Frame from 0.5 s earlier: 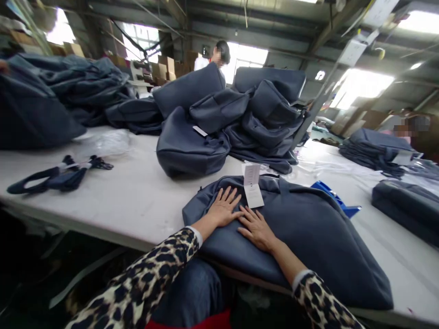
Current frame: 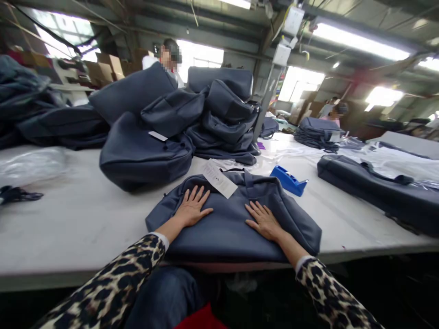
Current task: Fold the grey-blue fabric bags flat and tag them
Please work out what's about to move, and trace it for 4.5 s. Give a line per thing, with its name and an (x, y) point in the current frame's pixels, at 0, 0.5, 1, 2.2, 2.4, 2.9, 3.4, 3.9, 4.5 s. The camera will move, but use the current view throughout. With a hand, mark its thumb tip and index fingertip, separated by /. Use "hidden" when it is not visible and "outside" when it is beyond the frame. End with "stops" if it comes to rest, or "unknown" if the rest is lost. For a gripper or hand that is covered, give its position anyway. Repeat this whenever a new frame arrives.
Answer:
grey-blue fabric bag with handles and white tag: (232, 218) (223, 214) (222, 214) (220, 215) (217, 215) (218, 215) (222, 216) (219, 217) (213, 224)
left hand: (211, 209)/(209, 191) (220, 206)/(224, 195) (245, 227)/(245, 214) (244, 252)/(262, 235) (245, 257)/(262, 238) (245, 255)/(260, 237) (246, 243)/(263, 230) (254, 264)/(258, 256) (225, 275)/(218, 273)
right hand: (246, 222)/(245, 206) (232, 219)/(238, 207) (315, 238)/(302, 224) (281, 263)/(277, 251) (272, 261)/(269, 247) (290, 209)/(282, 211) (289, 200)/(290, 216) (298, 206)/(296, 222) (282, 236)/(281, 237)

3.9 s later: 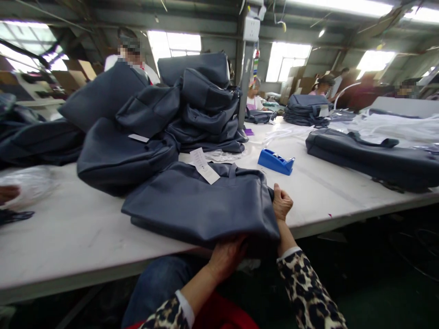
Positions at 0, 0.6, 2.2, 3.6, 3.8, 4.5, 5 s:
grey-blue fabric bag with handles and white tag: (206, 205) (199, 212) (213, 203) (224, 192) (220, 193) stops
left hand: (243, 242)/(247, 234) (216, 254)/(211, 255) (218, 229)/(220, 230) unknown
right hand: (278, 182)/(279, 198) (266, 212)/(267, 214) (286, 201)/(293, 209) (260, 233)/(245, 222) (258, 235)/(243, 223) (283, 210)/(284, 217) (283, 217)/(288, 225)

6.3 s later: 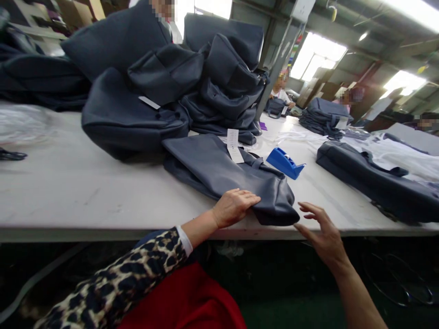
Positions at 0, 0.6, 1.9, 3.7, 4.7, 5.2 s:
grey-blue fabric bag with handles and white tag: (232, 175) (230, 177) (246, 189) (285, 97) (245, 188) (244, 188)
left hand: (249, 206)/(259, 201) (250, 201)/(261, 198) (269, 237)/(271, 221) (194, 166)/(178, 150) (209, 217)/(212, 193) (205, 208)/(209, 193)
right hand: (296, 219)/(300, 203) (298, 222)/(297, 212) (281, 240)/(278, 218) (320, 119)/(324, 112) (241, 212)/(233, 211) (223, 198)/(221, 186)

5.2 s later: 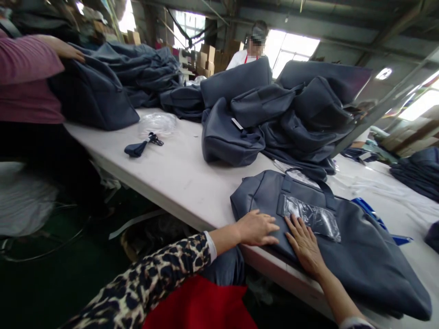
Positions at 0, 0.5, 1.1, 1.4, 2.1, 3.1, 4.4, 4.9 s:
grey-blue fabric bag with handles and white tag: (322, 236) (307, 224) (293, 221) (300, 220) (292, 219) (288, 216) stops
left hand: (274, 237)/(280, 222) (249, 196)/(246, 200) (245, 211)/(242, 201) (252, 211)/(247, 204) (262, 221)/(263, 210) (262, 229)/(261, 216) stops
right hand: (287, 232)/(285, 217) (290, 237)/(288, 219) (267, 222)/(264, 205) (275, 228)/(268, 211) (257, 247)/(254, 228) (266, 190)/(268, 189) (270, 176)/(279, 187) (266, 173)/(274, 183)

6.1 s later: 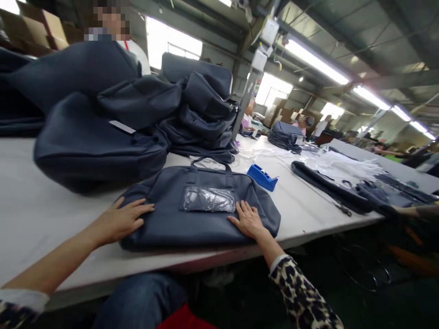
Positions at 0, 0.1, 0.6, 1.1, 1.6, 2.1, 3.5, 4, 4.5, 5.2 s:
grey-blue fabric bag with handles and white tag: (202, 208) (196, 207) (199, 208) (207, 215) (211, 216) (204, 218) (205, 216) (191, 218) (188, 222) (203, 222)
left hand: (142, 216)/(155, 210) (160, 207)/(165, 203) unknown
right hand: (230, 215)/(237, 202) (225, 217)/(234, 204) (246, 215)/(244, 204) (249, 223)/(246, 212) (215, 214)/(211, 203) (216, 170)/(219, 162) (206, 227)/(202, 226) (196, 238)/(204, 216) (199, 223)/(200, 217) (202, 235)/(198, 224)

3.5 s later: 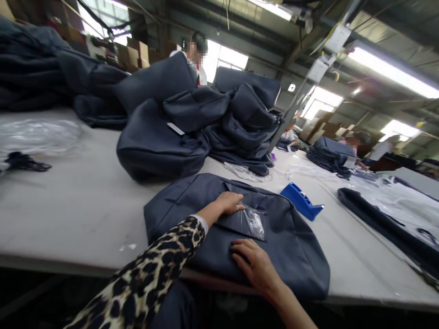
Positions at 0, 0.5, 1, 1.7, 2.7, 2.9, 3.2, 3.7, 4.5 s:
grey-blue fabric bag with handles and white tag: (237, 233) (222, 231) (219, 235) (234, 239) (233, 240) (233, 239) (231, 239) (225, 238) (225, 248)
left hand: (247, 208)/(241, 205) (244, 210)/(236, 206) (248, 210)/(235, 205) (246, 227)/(249, 214) (228, 190)/(224, 186) (229, 189)/(221, 190) (225, 206)/(217, 199) (217, 202)/(214, 200) (214, 196)/(208, 193)
right hand: (238, 249)/(233, 245) (226, 258)/(235, 233) (230, 240)/(231, 233) (232, 256)/(229, 241) (268, 192)/(272, 202) (265, 195)/(267, 194) (258, 212)/(265, 211) (266, 220)/(276, 222) (259, 206)/(264, 209)

